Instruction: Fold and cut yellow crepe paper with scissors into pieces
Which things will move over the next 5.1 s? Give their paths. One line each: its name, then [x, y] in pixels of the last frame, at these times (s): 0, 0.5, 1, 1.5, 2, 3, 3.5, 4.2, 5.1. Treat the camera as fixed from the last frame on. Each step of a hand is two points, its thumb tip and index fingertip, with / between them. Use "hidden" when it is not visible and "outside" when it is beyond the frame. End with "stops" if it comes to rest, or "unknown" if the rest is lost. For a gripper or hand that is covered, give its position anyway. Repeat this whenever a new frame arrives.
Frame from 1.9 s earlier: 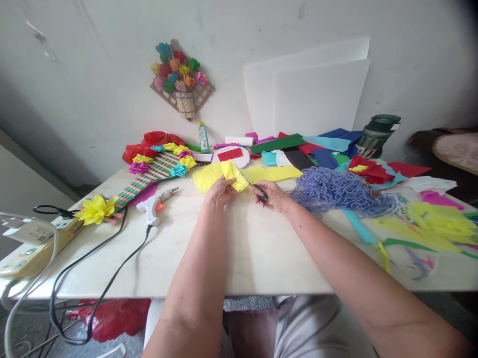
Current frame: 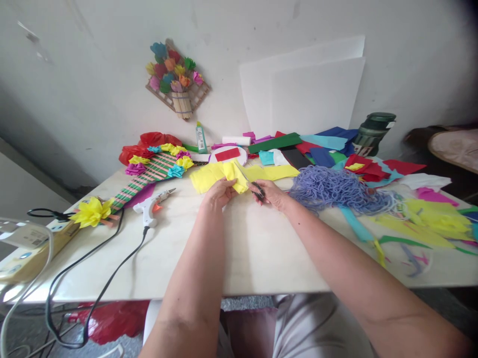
right hand: [247, 186]/[254, 191] [246, 187]/[254, 192] [246, 188]/[249, 188] [250, 185]/[251, 188] [248, 185]/[253, 189] [246, 186]/[248, 187] [248, 185]/[249, 185] stops

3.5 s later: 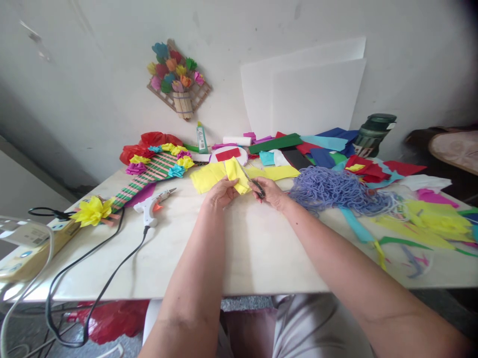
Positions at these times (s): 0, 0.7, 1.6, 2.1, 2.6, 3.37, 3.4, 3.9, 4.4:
right hand: [248, 185]/[249, 185] [248, 184]/[250, 183] [250, 182]/[251, 183] [247, 184]/[252, 180] [247, 183]/[251, 177] stops

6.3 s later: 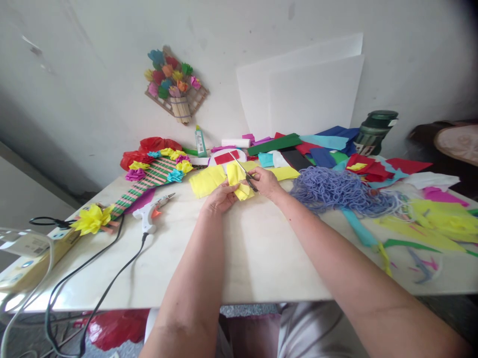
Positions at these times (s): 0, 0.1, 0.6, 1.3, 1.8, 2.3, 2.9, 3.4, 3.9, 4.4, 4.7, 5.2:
black-handled scissors: [246, 174] [247, 174] [264, 169] [270, 179] [268, 191] [268, 191] [268, 191] hidden hidden hidden hidden hidden
folded yellow crepe paper strip: [238, 181] [239, 181] [229, 176] [252, 182] [248, 181] [256, 182] [254, 180] [251, 181] [251, 183] [249, 183] [251, 184] [247, 184]
left hand: [240, 186]/[240, 174] [239, 186]/[240, 175] [232, 181]/[234, 172] [253, 186]/[256, 181] [251, 184]/[252, 179] [258, 187]/[253, 188] [248, 175]/[246, 175] [243, 174]/[242, 183] [250, 180]/[240, 176] [241, 180]/[234, 172] [245, 185]/[238, 175] [238, 182]/[235, 174]
right hand: [243, 180]/[247, 177] [243, 180]/[247, 177] [260, 172]/[261, 172] [271, 186]/[278, 182] [259, 173]/[258, 184] [262, 170]/[268, 182] [259, 171]/[263, 182] [257, 174]/[264, 183] [256, 176]/[260, 183] [256, 177]/[256, 181] stops

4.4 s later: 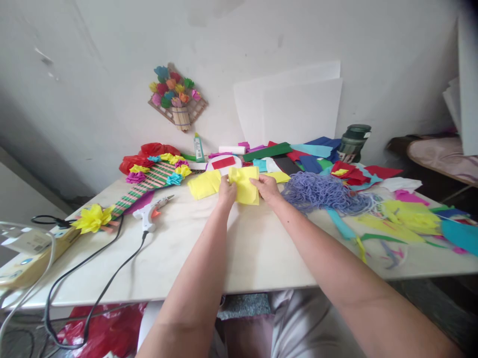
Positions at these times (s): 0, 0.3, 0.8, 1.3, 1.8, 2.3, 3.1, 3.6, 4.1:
left hand: [237, 183]/[231, 176] [240, 187]/[234, 178] [234, 184]/[231, 178] [235, 184]/[233, 182] [228, 179]/[227, 180] [230, 179]/[227, 184] [226, 179]/[220, 185] [230, 182]/[228, 184] [232, 180]/[227, 183]

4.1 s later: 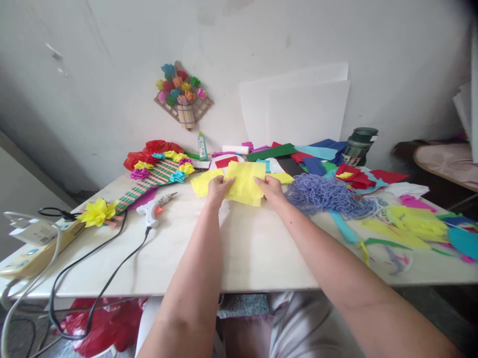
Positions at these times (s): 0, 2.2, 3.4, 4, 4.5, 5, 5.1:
black-handled scissors: hidden [266, 192] [261, 183] [266, 183] [281, 186] hidden hidden
folded yellow crepe paper strip: [245, 183] [245, 177] [234, 180] [234, 181] [237, 182] stops
left hand: [236, 179]/[231, 182] [227, 178]/[223, 178] [223, 173]/[223, 176] [216, 173]/[219, 171] [220, 171]/[226, 166] [209, 175]/[212, 170] [210, 175]/[212, 170]
right hand: [256, 178]/[260, 184] [269, 173]/[269, 173] [262, 191]/[263, 185] [266, 184]/[267, 181] [249, 191]/[246, 191] [267, 180]/[271, 173] [264, 180]/[272, 170]

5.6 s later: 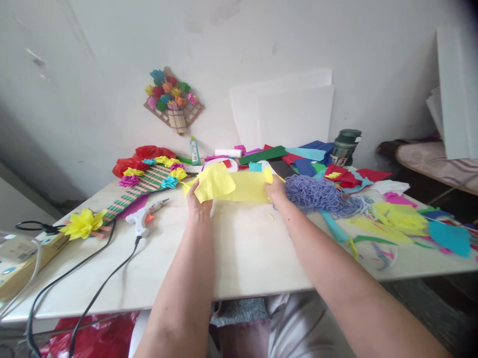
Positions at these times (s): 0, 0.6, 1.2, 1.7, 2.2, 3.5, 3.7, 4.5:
folded yellow crepe paper strip: [234, 185] [234, 191] [234, 197] [233, 199] [233, 199] [230, 201] stops
left hand: [200, 180]/[203, 175] [216, 183]/[216, 182] [221, 194]/[219, 197] [221, 194]/[212, 188] [221, 199]/[213, 194] [218, 204]/[209, 194] unknown
right hand: [267, 183]/[267, 177] [268, 179]/[267, 168] [241, 201]/[243, 190] [239, 201]/[244, 189] [240, 202]/[243, 190] [226, 211]/[226, 201] [226, 212]/[225, 202] [229, 209]/[226, 201]

